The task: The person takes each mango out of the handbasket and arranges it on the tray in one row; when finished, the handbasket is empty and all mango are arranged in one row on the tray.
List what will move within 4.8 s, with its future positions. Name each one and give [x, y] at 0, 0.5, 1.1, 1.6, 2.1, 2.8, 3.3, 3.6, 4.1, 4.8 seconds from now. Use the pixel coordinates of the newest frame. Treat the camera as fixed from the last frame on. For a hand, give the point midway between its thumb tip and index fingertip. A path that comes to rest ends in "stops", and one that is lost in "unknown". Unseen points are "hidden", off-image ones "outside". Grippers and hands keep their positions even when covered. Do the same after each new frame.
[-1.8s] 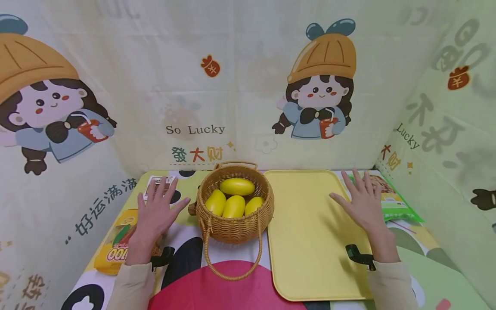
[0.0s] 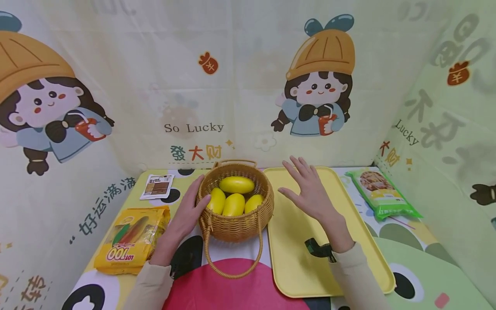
yellow mango: [237, 184] [237, 184] [237, 184] [237, 184] [234, 185] [233, 185] [234, 189] [235, 191] [231, 188] [226, 182]
right hand: [283, 177] [265, 178] [244, 183] [234, 187] [232, 188] [231, 186] [229, 188] [229, 191] [230, 188] [227, 182]

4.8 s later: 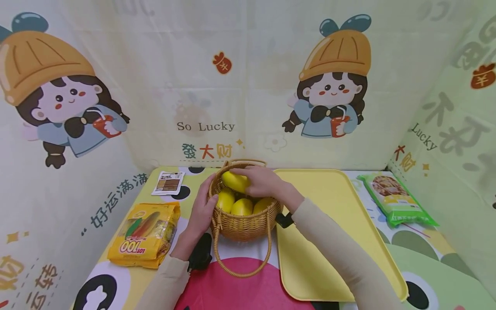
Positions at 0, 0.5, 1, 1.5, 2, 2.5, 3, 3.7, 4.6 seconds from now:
yellow mango: [236, 181] [238, 176] [245, 168] [261, 160] [287, 159] [288, 173] [285, 182] stops
right hand: [237, 181] [238, 176] [247, 169] [265, 162] [292, 161] [293, 173] [290, 183] [291, 182] [293, 174]

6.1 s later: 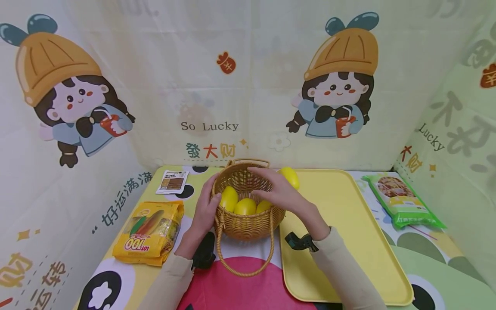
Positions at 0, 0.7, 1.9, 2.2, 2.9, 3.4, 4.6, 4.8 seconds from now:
yellow mango: [245, 208] [245, 208] [242, 209] [241, 209] [242, 210] [242, 209] [236, 201] [238, 199]
right hand: [249, 183] [240, 200] [241, 210] [241, 212] [241, 215] [241, 214] [237, 200] [238, 198]

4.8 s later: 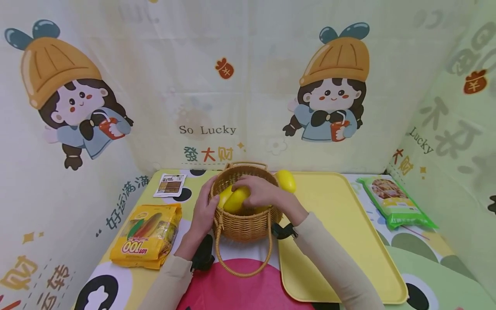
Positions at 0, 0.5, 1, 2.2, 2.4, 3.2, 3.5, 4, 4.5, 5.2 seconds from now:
yellow mango: [236, 200] [247, 184] [259, 170] [290, 163] [296, 164] [305, 175] [306, 178] [303, 179] stops
right hand: [237, 199] [247, 185] [259, 171] [293, 164] [298, 165] [310, 176] [311, 179] [305, 179] [305, 179] [300, 169]

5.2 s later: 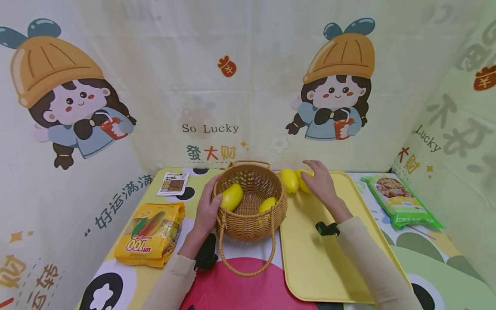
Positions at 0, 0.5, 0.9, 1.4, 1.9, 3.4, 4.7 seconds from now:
yellow mango: [268, 205] [268, 205] [268, 205] [268, 205] hidden [262, 210] [251, 208]
right hand: [303, 168] [284, 167] [270, 174] [256, 191] [252, 202] [254, 208] [251, 208]

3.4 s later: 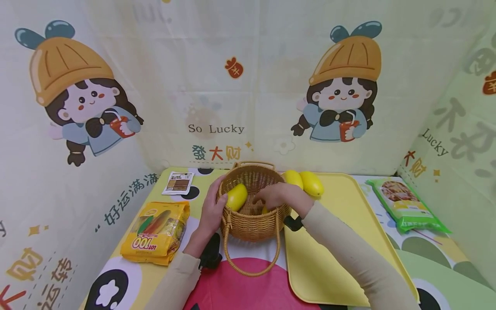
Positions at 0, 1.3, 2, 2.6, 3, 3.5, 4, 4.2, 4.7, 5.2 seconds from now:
yellow mango: [266, 210] [255, 208] [250, 209] [248, 201] [248, 187] [251, 177] [260, 173] [266, 170] [285, 164] [305, 164]
right hand: [258, 208] [255, 208] [252, 209] [250, 199] [251, 188] [253, 179] [261, 174] [268, 173] [289, 166] [308, 165]

